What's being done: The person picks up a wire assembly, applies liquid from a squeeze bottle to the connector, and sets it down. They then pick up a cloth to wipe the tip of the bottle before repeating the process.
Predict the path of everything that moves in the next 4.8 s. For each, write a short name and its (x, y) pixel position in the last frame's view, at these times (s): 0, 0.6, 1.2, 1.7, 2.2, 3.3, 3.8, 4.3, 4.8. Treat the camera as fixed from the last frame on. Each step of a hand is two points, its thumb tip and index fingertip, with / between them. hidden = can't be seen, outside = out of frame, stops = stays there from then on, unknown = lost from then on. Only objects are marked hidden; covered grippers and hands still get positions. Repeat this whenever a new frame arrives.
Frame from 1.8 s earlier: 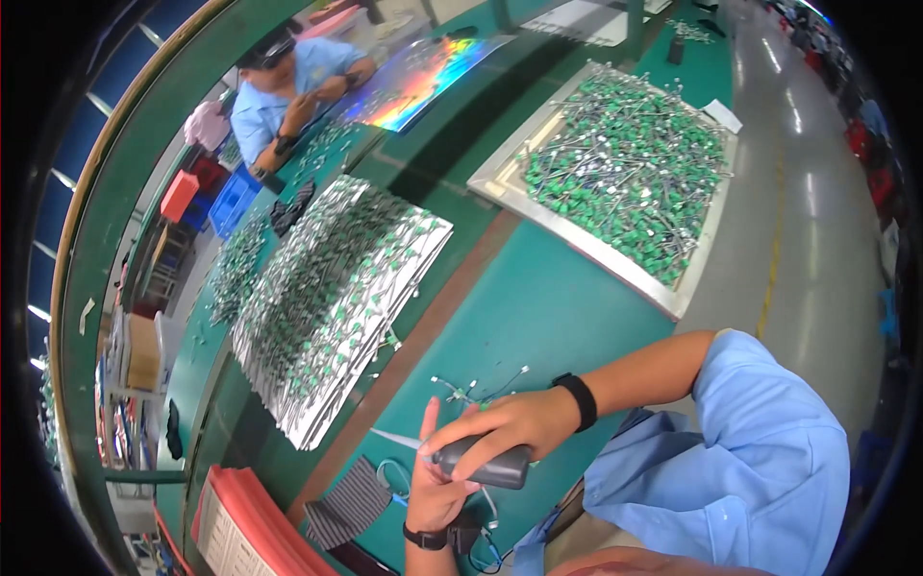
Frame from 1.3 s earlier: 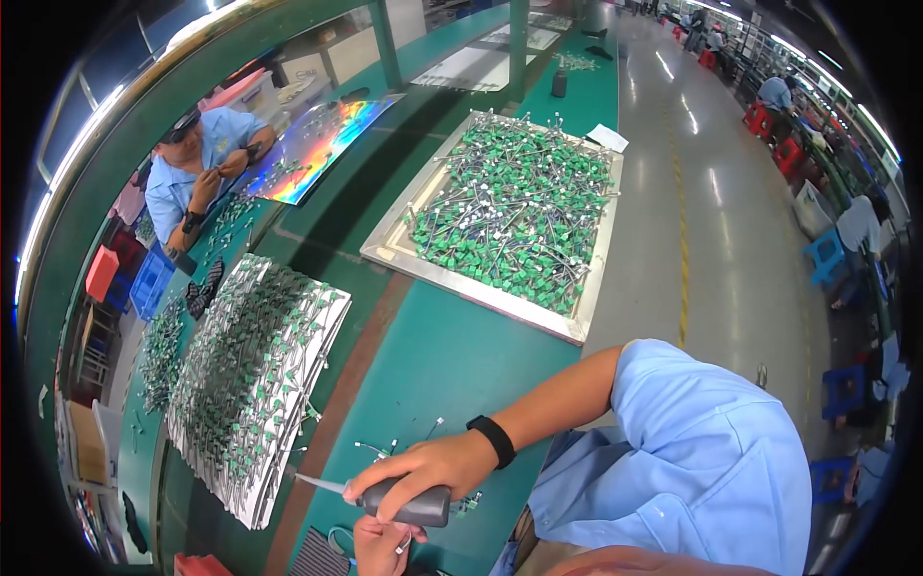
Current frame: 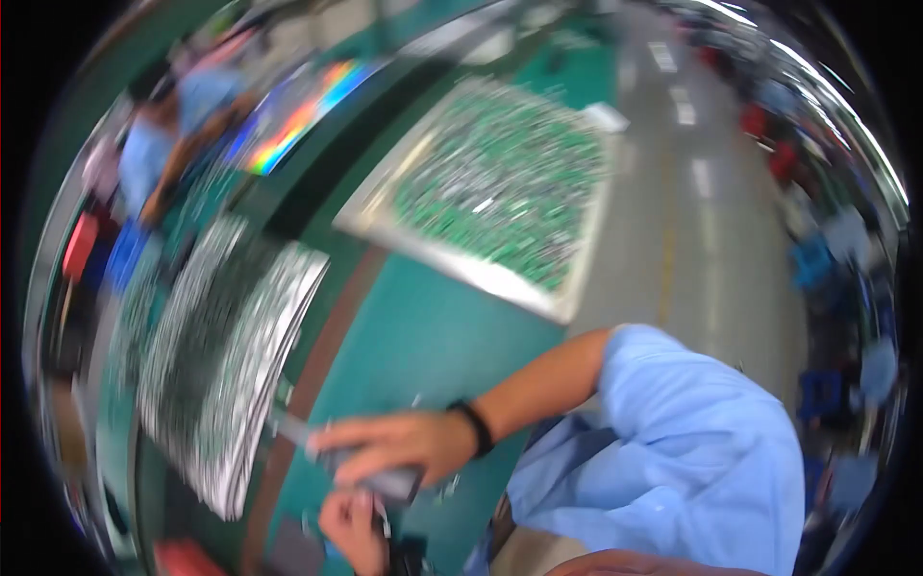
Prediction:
dark squeeze bottle with nozzle: (368, 469) (418, 474) (417, 475) (418, 475) (420, 471) (375, 451) (423, 478) stops
wire assembly with green board: (377, 494) (351, 473) (353, 474) (353, 474) (352, 474) (382, 469) (342, 470) stops
left hand: (366, 490)/(368, 487) (346, 471)/(347, 468) (350, 473)/(350, 470) (350, 473)/(350, 470) (348, 475)/(350, 470) (377, 476)/(386, 470) (340, 476)/(350, 468) stops
right hand: (391, 487)/(353, 476) (431, 499)/(375, 462) (427, 502)/(375, 463) (431, 502)/(374, 466) (429, 499)/(378, 460) (391, 472)/(351, 451) (433, 506)/(377, 468) (425, 501)/(368, 462) (427, 500)/(369, 458)

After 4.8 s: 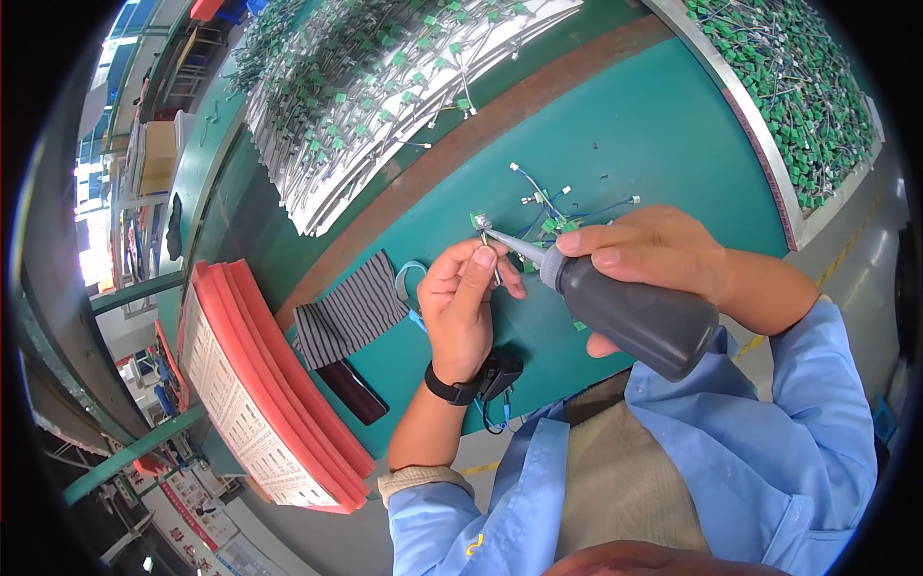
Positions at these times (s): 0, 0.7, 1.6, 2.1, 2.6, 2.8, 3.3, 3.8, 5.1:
dark squeeze bottle with nozzle: (627, 308) (633, 305) (664, 283) (643, 267) (565, 293) (559, 287) (551, 273) (556, 284) (639, 323)
wire assembly with green board: (487, 246) (265, 218) hidden hidden hidden hidden hidden hidden (293, 194)
left hand: (480, 255)/(501, 249) (276, 224)/(280, 218) (279, 208)/(270, 196) (562, 325)/(576, 307) (516, 298)/(512, 281) (526, 296)/(524, 280) (525, 306)/(530, 307) (514, 298)/(520, 301) unknown
right hand: (589, 343)/(598, 256) (594, 343)/(609, 259) (605, 323)/(642, 230) (595, 320)/(644, 227) (562, 326)/(553, 324) (560, 324)/(545, 320) (551, 338)/(535, 297) (558, 335)/(544, 312) (614, 377)/(615, 279)

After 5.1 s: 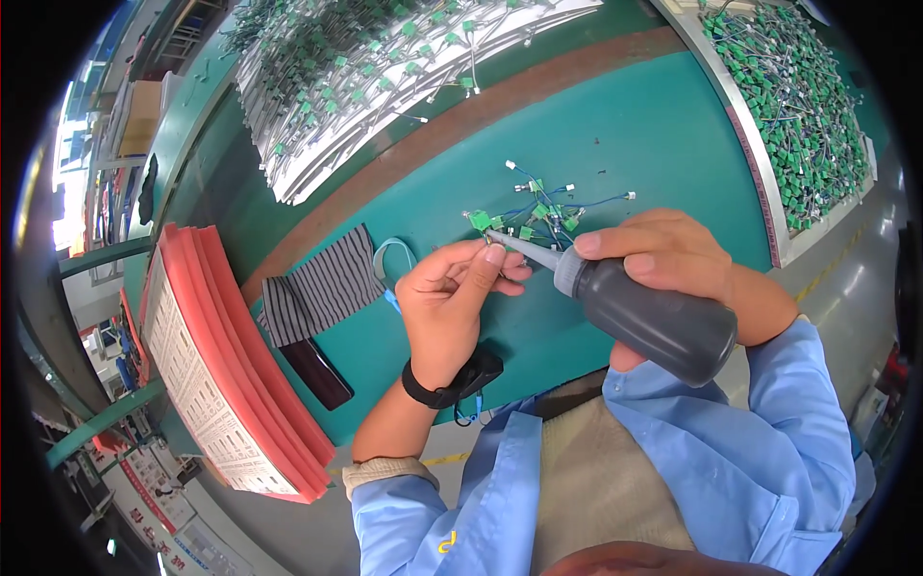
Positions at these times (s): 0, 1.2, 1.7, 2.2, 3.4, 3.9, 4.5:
dark squeeze bottle with nozzle: (645, 315) (653, 312) (647, 331) (643, 323) (644, 314) (653, 296) (646, 296)
wire assembly with green board: hidden (460, 252) (476, 251) (492, 259) (495, 259) (377, 241) (251, 153)
right hand: (609, 371)/(631, 266) (605, 355)/(643, 262) (615, 389)/(647, 299) (604, 371)/(628, 278) (597, 351)/(623, 265) (617, 350)/(641, 248) (601, 333)/(637, 248)

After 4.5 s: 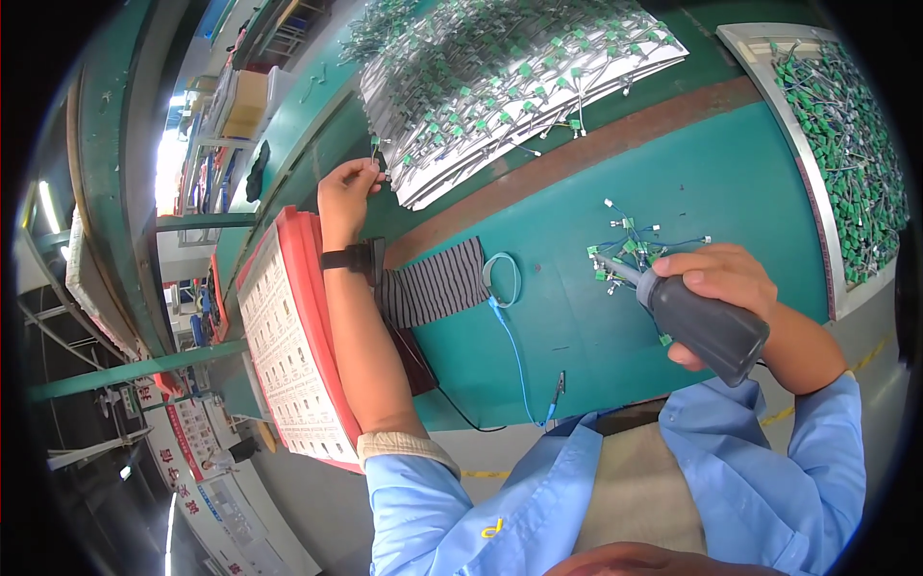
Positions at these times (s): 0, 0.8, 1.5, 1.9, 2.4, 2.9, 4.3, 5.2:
dark squeeze bottle with nozzle: (699, 323) (701, 318) (724, 262) (727, 253) (715, 263) (667, 266) (703, 327) (700, 324)
wire assembly with green board: hidden hidden hidden hidden (658, 295) (631, 304) (589, 254) (591, 255)
left hand: (375, 165)/(377, 165) (385, 163)/(382, 158) (663, 319)/(669, 305) (659, 309)/(656, 300) (660, 299)/(663, 290) (622, 298)/(639, 305) (586, 258)/(591, 251) (588, 260)/(591, 252)
right hand: (662, 352)/(693, 280) (668, 353)/(693, 273) (714, 284)/(735, 205) (714, 262)/(742, 212) (696, 259)/(707, 210) (644, 292)/(650, 252) (669, 376)/(694, 283) (668, 373)/(691, 285)

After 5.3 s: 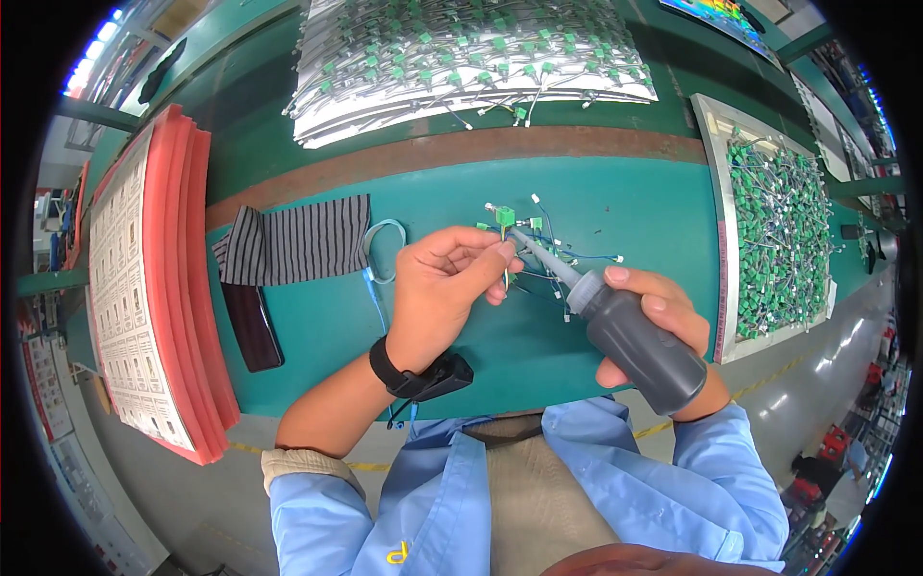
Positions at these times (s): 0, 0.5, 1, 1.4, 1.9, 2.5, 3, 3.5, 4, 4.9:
wire assembly with green board: (505, 245) (507, 247) (507, 246) (496, 232) (489, 220) (502, 244) (502, 245) (504, 246) (463, 223) (304, 78)
left hand: (503, 250)/(506, 244) (502, 251)/(508, 247) (501, 248)/(512, 246) (492, 233)/(507, 232) (483, 224)/(506, 228) (497, 242)/(518, 246) (498, 239)/(521, 246) (500, 241)/(525, 249) (456, 221)/(482, 223) (298, 76)/(298, 71)

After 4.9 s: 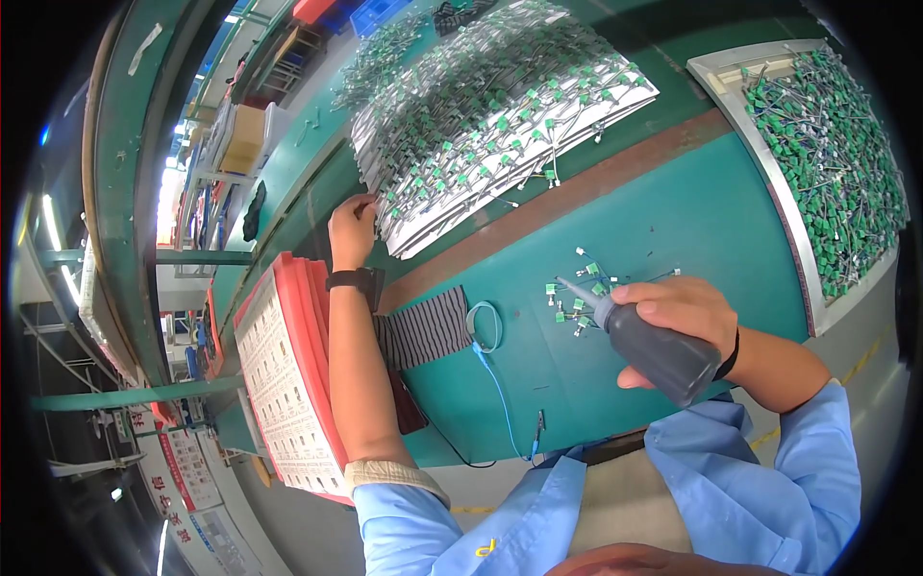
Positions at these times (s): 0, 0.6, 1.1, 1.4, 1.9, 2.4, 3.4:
dark squeeze bottle with nozzle: (656, 350) (659, 331) (640, 332) (615, 307) (601, 311) (637, 335) (628, 309)
wire assembly with green board: hidden hidden hidden hidden (540, 318) (553, 322) (578, 329)
left hand: (372, 204)/(371, 199) (539, 317)/(539, 292) (576, 332)/(573, 314) (561, 314)/(554, 298) (528, 331)/(519, 319) (520, 344)/(521, 325) (578, 334)/(584, 319)
right hand: (619, 382)/(645, 309) (618, 366)/(661, 305) (610, 358)/(639, 306) (604, 334)/(607, 312) (597, 341)/(588, 326) (626, 401)/(601, 341) (609, 340)/(618, 296)

